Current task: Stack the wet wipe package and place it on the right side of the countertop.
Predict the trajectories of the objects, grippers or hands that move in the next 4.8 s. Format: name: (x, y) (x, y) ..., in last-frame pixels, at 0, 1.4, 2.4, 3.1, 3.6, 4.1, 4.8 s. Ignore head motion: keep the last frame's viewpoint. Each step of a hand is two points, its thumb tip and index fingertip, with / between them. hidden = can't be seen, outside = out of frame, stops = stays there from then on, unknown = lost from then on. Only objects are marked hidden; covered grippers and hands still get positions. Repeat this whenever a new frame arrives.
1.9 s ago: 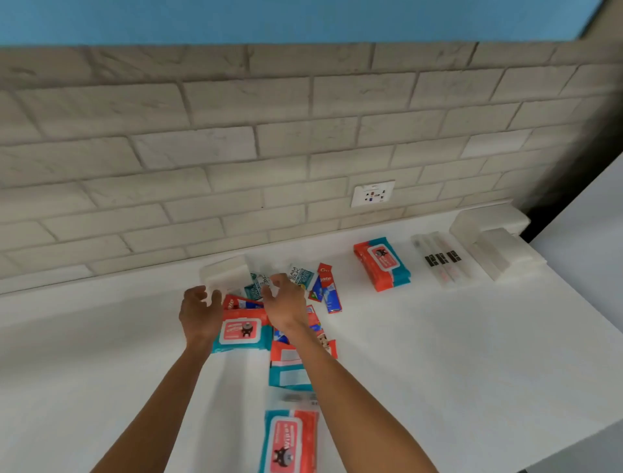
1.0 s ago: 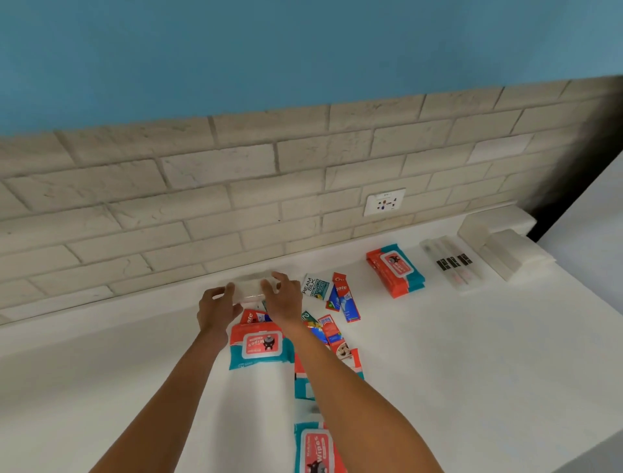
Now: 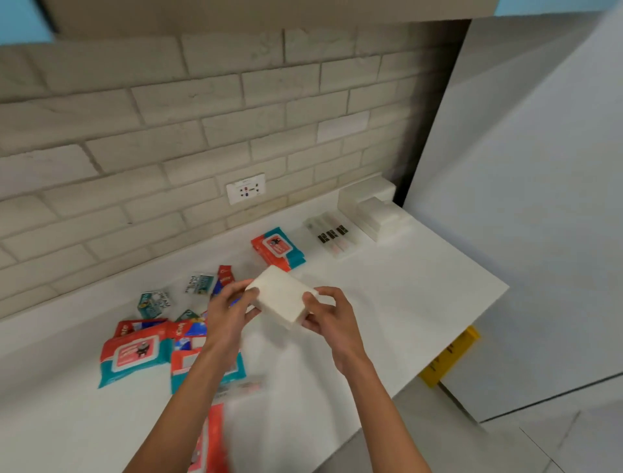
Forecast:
white tissue pack: (281, 295) (414, 197) (400, 201) stops
left hand: (257, 293)/(255, 285) (390, 210)/(368, 216) (386, 217)/(381, 223) (389, 210)/(381, 219) (374, 222)/(358, 215) (337, 301)/(330, 293) (250, 399)/(249, 380)
right hand: (306, 296)/(314, 292) (429, 206)/(426, 203) (418, 203)/(413, 200) (415, 201)/(417, 197) (412, 211)/(409, 209) (378, 285)/(371, 280) (287, 388)/(283, 371)

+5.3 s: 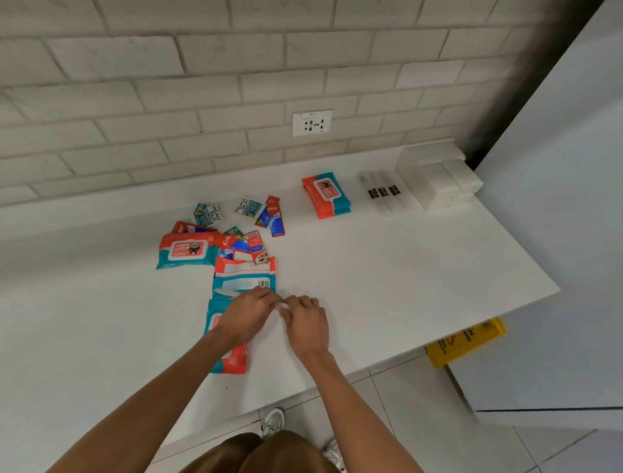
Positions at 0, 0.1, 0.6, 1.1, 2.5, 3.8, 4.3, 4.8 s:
clear toothbrush packet with black label: (255, 295) (270, 297) (289, 283) (315, 273) (374, 212) (365, 195) stops
left hand: (271, 308)/(282, 297) (274, 302)/(281, 293) (265, 292)/(269, 278) (280, 259)/(278, 253) (384, 231)/(375, 214) (377, 204)/(368, 189) (328, 194)/(319, 194) (334, 195)/(327, 190)
right hand: (285, 306)/(287, 301) (288, 302)/(288, 300) (318, 272)/(317, 272) (342, 280)/(345, 282) (401, 238)/(400, 231) (398, 236)/(405, 225) (346, 195)/(348, 191) (346, 197)/(346, 192)

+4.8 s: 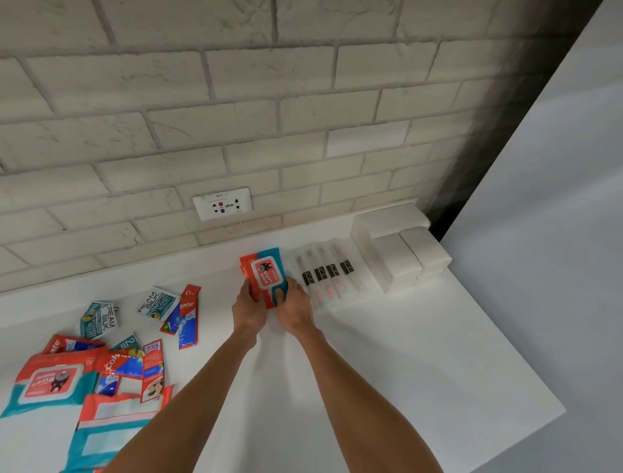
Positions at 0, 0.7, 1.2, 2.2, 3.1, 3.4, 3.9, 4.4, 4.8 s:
orange and teal wet wipe pack: (112, 429) (112, 429) (112, 429) (106, 444) (114, 432) (144, 417) (223, 349) (258, 277) (262, 265)
pair of orange and teal wet wipe packs: (266, 276) (264, 279) (245, 295) stops
left hand: (261, 288)/(255, 278) (254, 302)/(241, 288) (152, 381)/(163, 366) (74, 438)/(79, 432) (109, 426)/(119, 403) (132, 413)/(146, 396) (208, 349)/(214, 344) (254, 304)/(250, 293) (260, 282)/(250, 280)
right hand: (278, 288)/(280, 278) (270, 288)/(278, 274) (205, 368)/(207, 355) (126, 446)/(135, 430) outside/(115, 449) (155, 441)/(171, 422) (235, 369)/(250, 354) (276, 290)/(284, 282) (283, 283)/(284, 268)

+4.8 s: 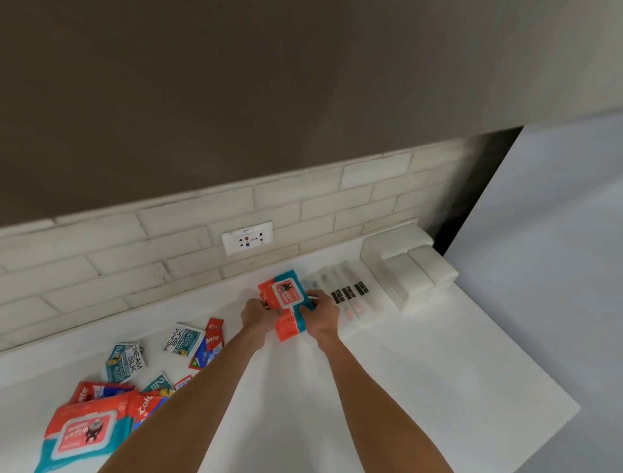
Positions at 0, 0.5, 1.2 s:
left hand: (285, 310)/(274, 308) (284, 304)/(274, 302) (271, 310)/(259, 297)
right hand: (308, 309)/(307, 295) (307, 304)/(303, 294) (295, 305)/(297, 296)

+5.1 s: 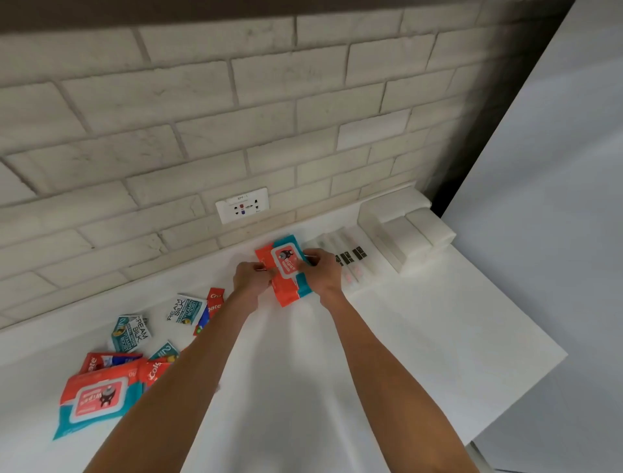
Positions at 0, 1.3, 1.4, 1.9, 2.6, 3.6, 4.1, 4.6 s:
orange and teal wet wipe pack: (98, 400) (98, 400) (98, 400) (98, 400) (98, 400) (92, 410) (81, 430) (174, 429)
left hand: (276, 274)/(271, 272) (285, 267)/(272, 257) (286, 270)/(270, 257) (262, 270)/(253, 253) (89, 388)/(93, 377) (79, 419)/(74, 412) (68, 440)/(59, 420) (134, 428)/(149, 412)
right hand: (297, 260)/(302, 252) (287, 272)/(294, 247) (287, 271)/(294, 246) (275, 260)/(290, 243) (163, 376)/(165, 365) (113, 419)/(136, 399) (108, 439)/(114, 442) (185, 417)/(188, 407)

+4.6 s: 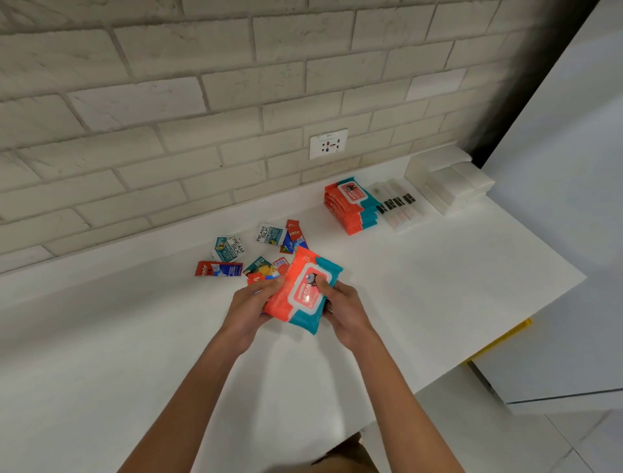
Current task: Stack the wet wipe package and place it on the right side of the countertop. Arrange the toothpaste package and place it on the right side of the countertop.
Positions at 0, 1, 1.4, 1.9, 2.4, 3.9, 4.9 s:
orange and teal wet wipe pack: (306, 289) (361, 205) (355, 189) (353, 190) (351, 189) (358, 185) (353, 189)
left hand: (284, 280)/(282, 280) (350, 211)/(345, 209) (346, 195)/(346, 192) (344, 191)/(343, 192) (353, 193)/(342, 185) (321, 226)/(325, 223) (266, 303)/(264, 280)
right hand: (317, 277)/(312, 277) (369, 198)/(370, 198) (367, 181)/(364, 185) (362, 182)/(359, 186) (356, 192)/(360, 176) (350, 202)/(350, 186) (291, 255)/(294, 234)

